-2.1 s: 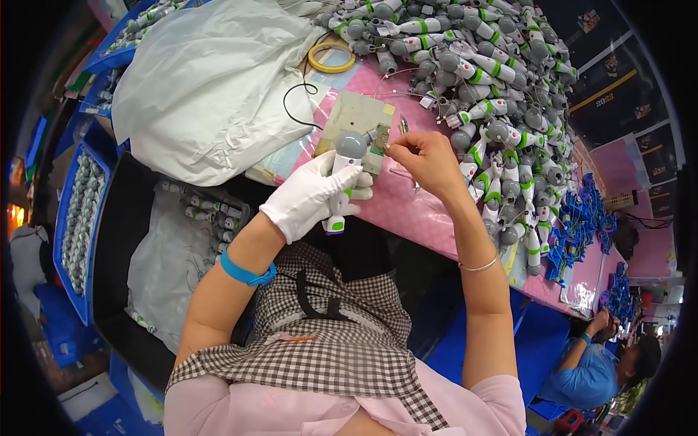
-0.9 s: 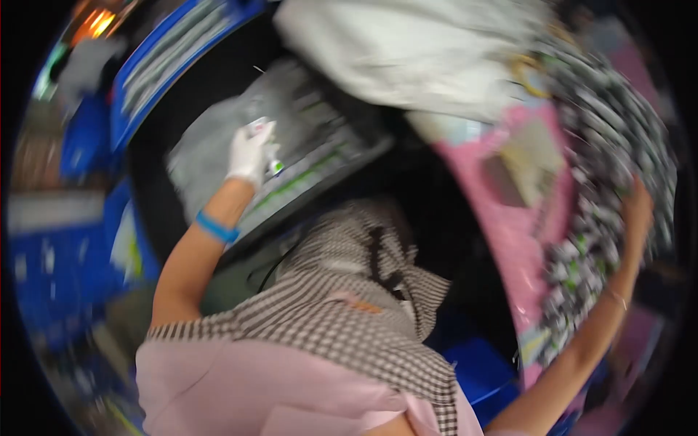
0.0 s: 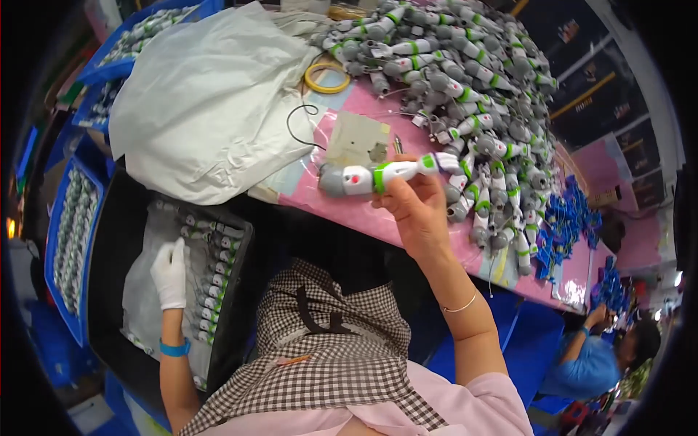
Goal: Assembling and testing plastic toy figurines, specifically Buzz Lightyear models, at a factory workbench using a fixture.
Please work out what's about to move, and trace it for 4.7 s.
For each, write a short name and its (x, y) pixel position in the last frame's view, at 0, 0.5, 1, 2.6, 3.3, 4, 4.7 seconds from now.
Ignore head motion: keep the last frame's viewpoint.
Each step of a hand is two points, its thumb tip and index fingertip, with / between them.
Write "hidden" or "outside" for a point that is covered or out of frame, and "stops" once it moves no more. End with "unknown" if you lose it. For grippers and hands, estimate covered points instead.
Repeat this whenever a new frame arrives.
white and green toy arm: (382, 178) (370, 216) (337, 223) (332, 196) (333, 195) (327, 190) (322, 192)
thin wooden stick: hidden (423, 171) (423, 171) (364, 170) (364, 171) (382, 166) (413, 156)
left hand: (179, 244)/(182, 253) (378, 248)/(373, 204) (340, 245)/(345, 210) (340, 209)/(327, 186) (339, 211)/(327, 185) (338, 208)/(325, 191) (306, 169)/(344, 193)
right hand: (396, 180)/(394, 159) (382, 200)/(378, 203) (430, 190)/(401, 195) (368, 176)/(366, 166) (368, 177)/(366, 168) (390, 178)/(388, 170) (419, 161)/(420, 156)

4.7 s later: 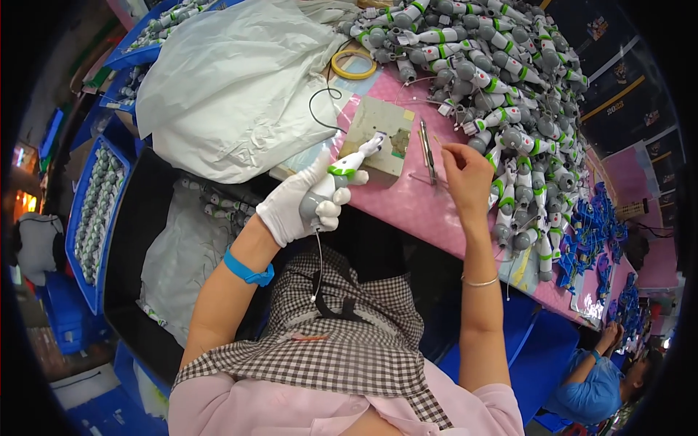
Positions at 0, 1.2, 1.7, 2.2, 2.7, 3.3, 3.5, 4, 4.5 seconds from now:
white and green toy arm: (341, 174) (353, 201) (369, 232) (365, 183) (370, 182) (297, 195) (231, 226) (195, 322) (241, 321)
thin wooden stick: (440, 145) (449, 168) stops
left hand: (326, 150)/(363, 178) (334, 150)/(386, 179) (386, 239)/(380, 230) (378, 164)/(381, 169) (380, 164)/(385, 171) (299, 161)/(314, 170) (201, 186)/(242, 208) (184, 312)/(187, 314) (243, 316)/(241, 317)
right hand: (445, 150)/(446, 145) (421, 193)/(404, 183) (437, 161)/(427, 156) (411, 153)/(412, 153) (418, 151)/(423, 152) (415, 190)/(403, 122) (422, 192)/(403, 124) (409, 178)/(385, 119) (425, 198)/(416, 122)

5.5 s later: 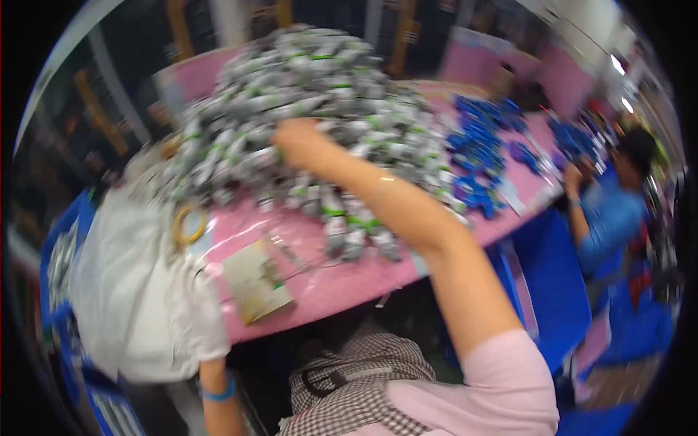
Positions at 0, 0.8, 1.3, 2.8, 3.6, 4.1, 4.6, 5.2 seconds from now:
white and green toy arm: hidden (253, 260) (263, 303) (273, 329) (281, 320) outside outside hidden
left hand: (207, 282)/(190, 265) (206, 264)/(214, 245) (212, 285)/(246, 275) (247, 311)/(268, 302) (258, 305)/(274, 300) (199, 435)/outside outside (210, 313)/(221, 300)
right hand: (292, 153)/(284, 149) (313, 277)/(275, 269) (287, 361)/(268, 343) (278, 268)/(284, 273) (284, 267)/(292, 271) (383, 128)/(367, 116) unknown

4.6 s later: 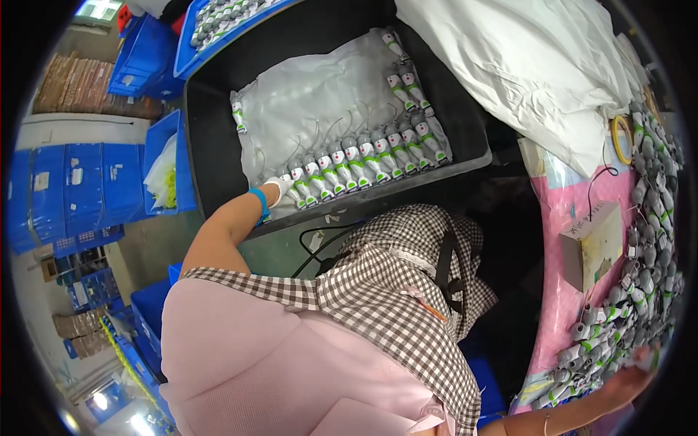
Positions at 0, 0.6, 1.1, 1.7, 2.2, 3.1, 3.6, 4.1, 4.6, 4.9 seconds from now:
white and green toy arm: hidden (589, 246) (590, 243) (544, 278) (567, 269) (567, 276) (423, 103) (264, 184) hidden hidden
white and green toy arm: (556, 406) (556, 406) (556, 406) (556, 406) (556, 406) (556, 406) (556, 406) (570, 383) (582, 360) (574, 271)
left hand: (288, 178)/(278, 183) (616, 232)/(611, 233) (630, 209)/(624, 243) (590, 252)/(569, 294) (591, 281)/(582, 274) (593, 280)/(586, 282) (432, 80)/(438, 72) (269, 170)/(266, 175) (310, 139)/(302, 136) (599, 242)/(602, 249)

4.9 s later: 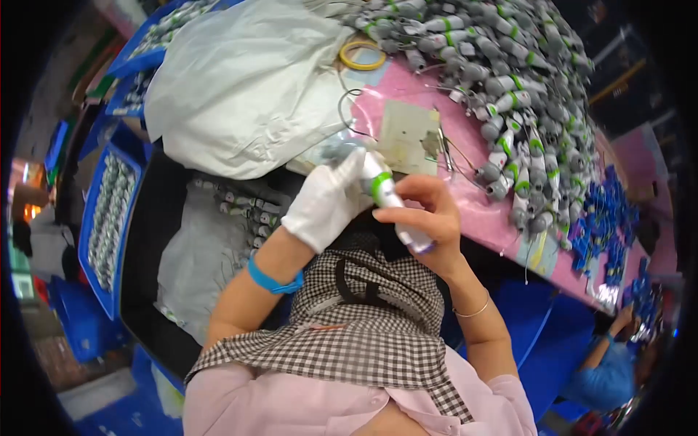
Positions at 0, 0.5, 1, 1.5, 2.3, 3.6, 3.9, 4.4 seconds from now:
white and green toy arm: (382, 187) (381, 164) (382, 215) (395, 243) (394, 196) (205, 286) (240, 352) (236, 340)
left hand: (355, 156)/(375, 150) (354, 126)/(378, 117) (372, 155)/(420, 182) (397, 194)/(428, 219) (413, 172)/(416, 177) (200, 262)/(201, 267) (234, 341)/(234, 346) (232, 336)/(228, 337)
right hand: (395, 217)/(383, 213) (406, 232)/(411, 198) (450, 149)/(433, 142) (454, 156)/(443, 153) (433, 151)/(428, 161) (590, 212)/(584, 205) (569, 194)/(578, 178) (619, 188)/(605, 153)

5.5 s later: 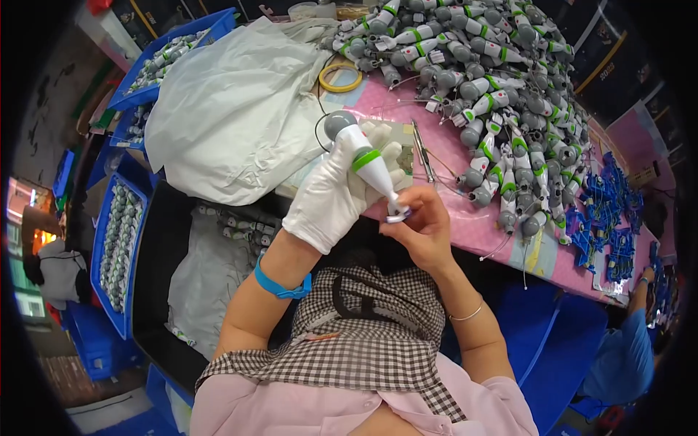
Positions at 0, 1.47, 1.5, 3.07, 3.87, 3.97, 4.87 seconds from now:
white and green toy arm: (368, 163) (378, 205) (377, 205) hidden hidden hidden hidden
white and green toy arm: hidden hidden hidden hidden (534, 171) (539, 169) (379, 186)
left hand: (335, 133)/(370, 129) (381, 181)/(390, 184) (382, 181)/(391, 185) (193, 61)/(212, 53) (460, 198)/(465, 193) (487, 189)/(490, 188) (358, 144)/(403, 155)
right hand: (390, 233)/(398, 194) (419, 160)/(416, 169) (419, 160)/(416, 170) (518, 215)/(513, 210) (527, 190)/(534, 176) (534, 185)/(538, 176) (416, 223)/(413, 207)

